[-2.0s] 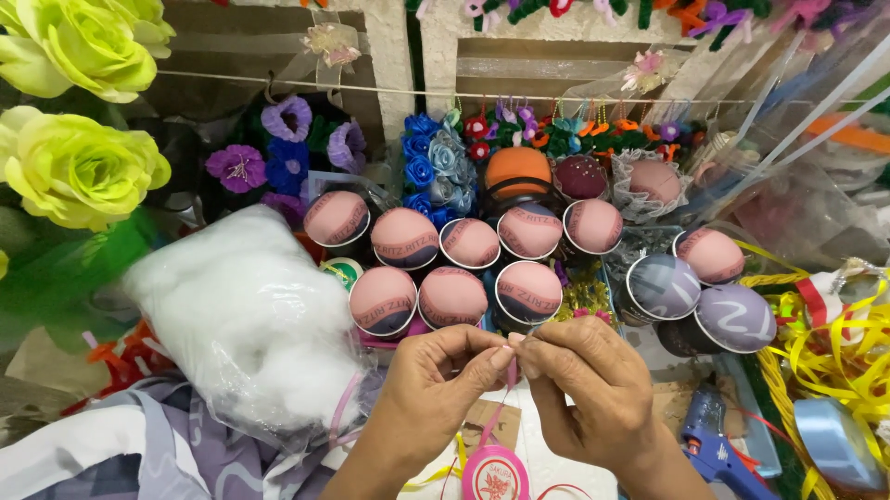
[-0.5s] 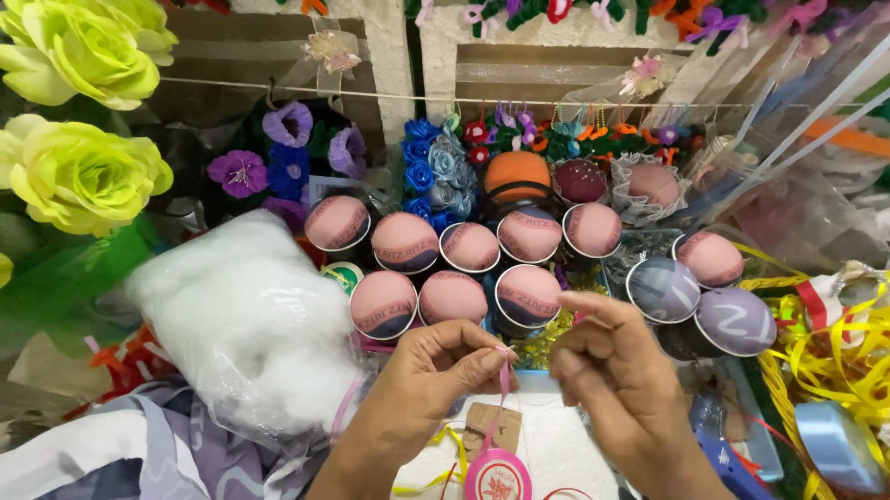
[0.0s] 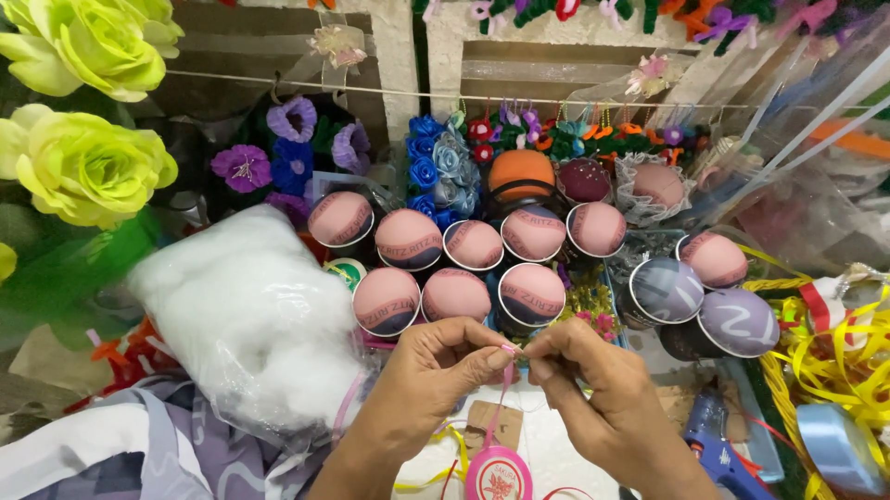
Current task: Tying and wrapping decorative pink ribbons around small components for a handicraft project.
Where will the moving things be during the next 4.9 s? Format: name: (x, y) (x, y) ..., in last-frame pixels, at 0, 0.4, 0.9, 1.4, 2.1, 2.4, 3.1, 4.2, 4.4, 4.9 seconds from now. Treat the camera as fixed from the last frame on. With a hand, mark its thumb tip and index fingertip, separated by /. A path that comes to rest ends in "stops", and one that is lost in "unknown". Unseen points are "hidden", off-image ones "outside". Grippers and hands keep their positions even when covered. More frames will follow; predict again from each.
thin pink ribbon: (509, 356) (508, 353) (509, 354) (510, 354) (518, 354) (524, 352) (523, 341) (515, 338) (518, 341) (524, 339)
right hand: (539, 366)/(532, 364) (535, 357)/(536, 370) (541, 357)/(540, 365) (540, 356)/(541, 366) (539, 355)/(543, 368) (541, 351)/(543, 365) (539, 346)/(540, 362) stops

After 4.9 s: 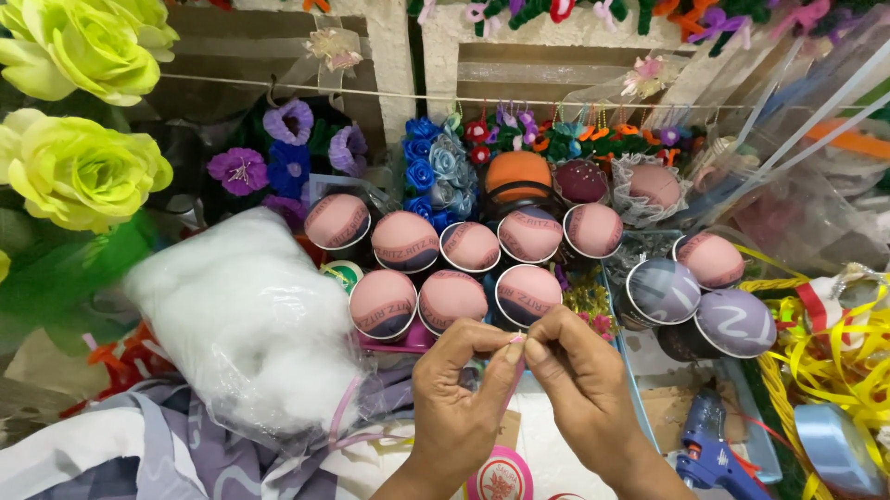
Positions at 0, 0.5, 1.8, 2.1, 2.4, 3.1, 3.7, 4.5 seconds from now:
thin pink ribbon: (519, 340) (513, 341) (517, 345) (519, 343) (519, 344) (519, 346) (523, 346) (530, 362)
left hand: (514, 347)/(519, 348) (511, 344)/(516, 342) (511, 343)/(522, 341) (514, 342)/(523, 343) (515, 343)/(523, 345) (516, 343)/(525, 349) (519, 351)/(529, 350) (521, 365)/(528, 364)
right hand: (531, 343)/(537, 365) (526, 348)/(536, 366) (551, 344)/(552, 355) (548, 347)/(548, 358) (549, 348)/(549, 359) (549, 347)/(550, 358) (539, 351)/(542, 363) (537, 367)/(543, 374)

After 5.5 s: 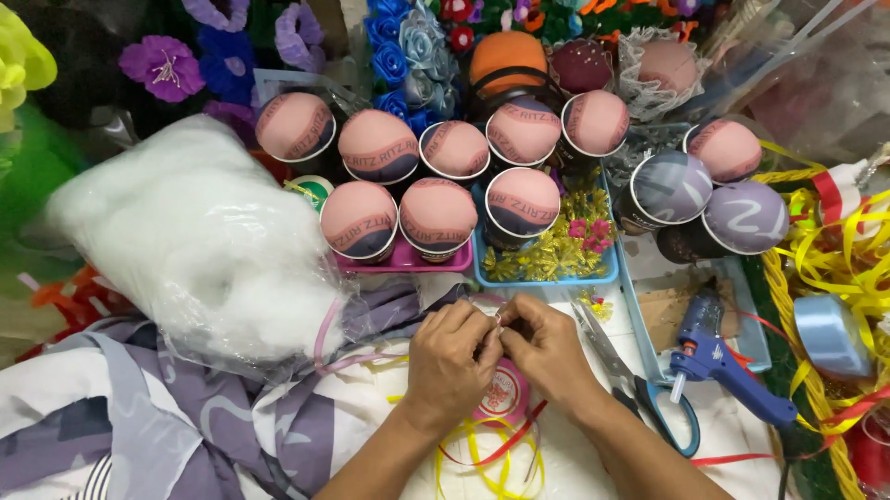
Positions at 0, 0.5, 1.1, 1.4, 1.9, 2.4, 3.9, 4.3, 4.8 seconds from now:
left hand: (494, 328)/(486, 340) (495, 327)/(487, 341) (473, 312)/(482, 316) (476, 315)/(486, 321) (482, 322)/(488, 329) (486, 325)/(492, 329) (492, 331)/(494, 337) (492, 330)/(491, 339) (472, 326)/(482, 331)

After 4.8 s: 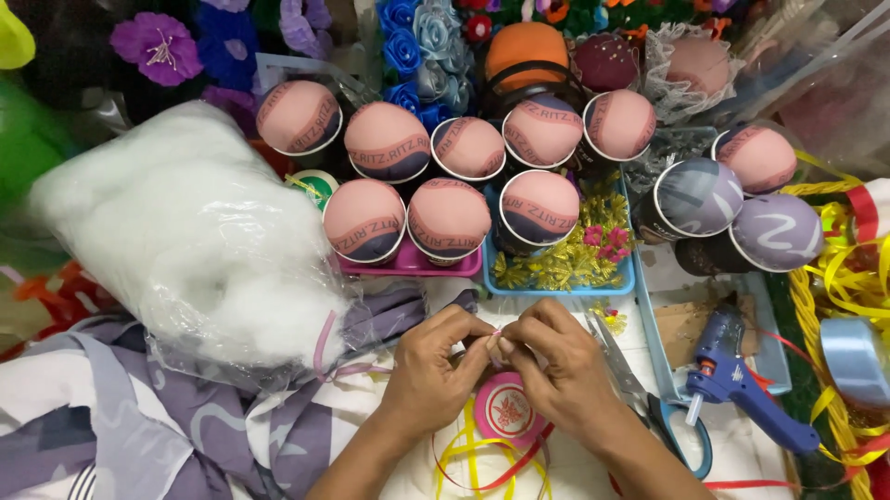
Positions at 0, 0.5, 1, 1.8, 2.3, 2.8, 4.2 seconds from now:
thin pink ribbon: (496, 337) (497, 324) (497, 324) (502, 322) (490, 317) (486, 318) (520, 349)
pink ribbon spool: (509, 408) (509, 408) (509, 408) (509, 408) (518, 415) (504, 351) (502, 399)
left hand: (484, 338)/(494, 344) (485, 342)/(479, 352) (488, 345)/(480, 351) (496, 351)/(485, 369) (462, 325)/(466, 330) (468, 322)/(469, 333) (503, 352)/(509, 351)
right hand: (503, 340)/(503, 342) (506, 346)/(506, 356) (506, 352)/(510, 356) (515, 359)/(513, 360) (524, 461)/(510, 402) (509, 388)/(493, 344) (579, 265)/(583, 281)

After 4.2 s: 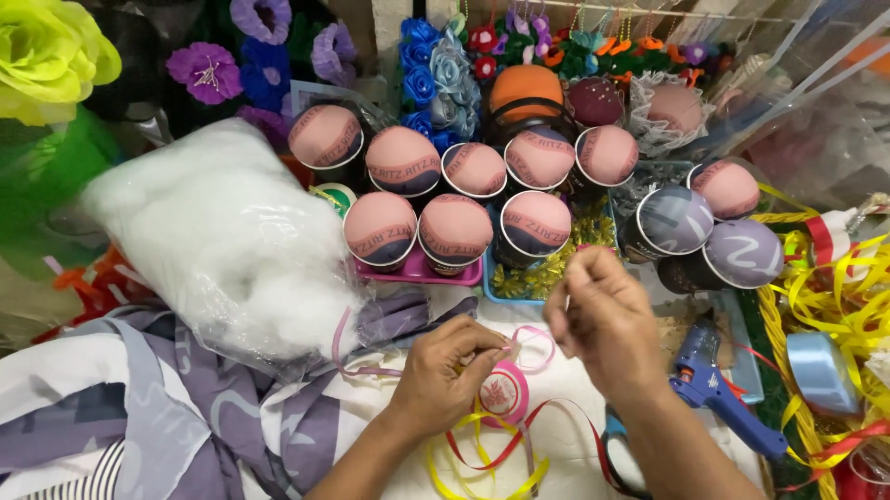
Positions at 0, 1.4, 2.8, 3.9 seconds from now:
thin pink ribbon: (515, 346) (501, 342) stops
right hand: (568, 271)/(572, 285) (518, 334)/(506, 337) (527, 333)/(523, 343) (511, 331)/(509, 337)

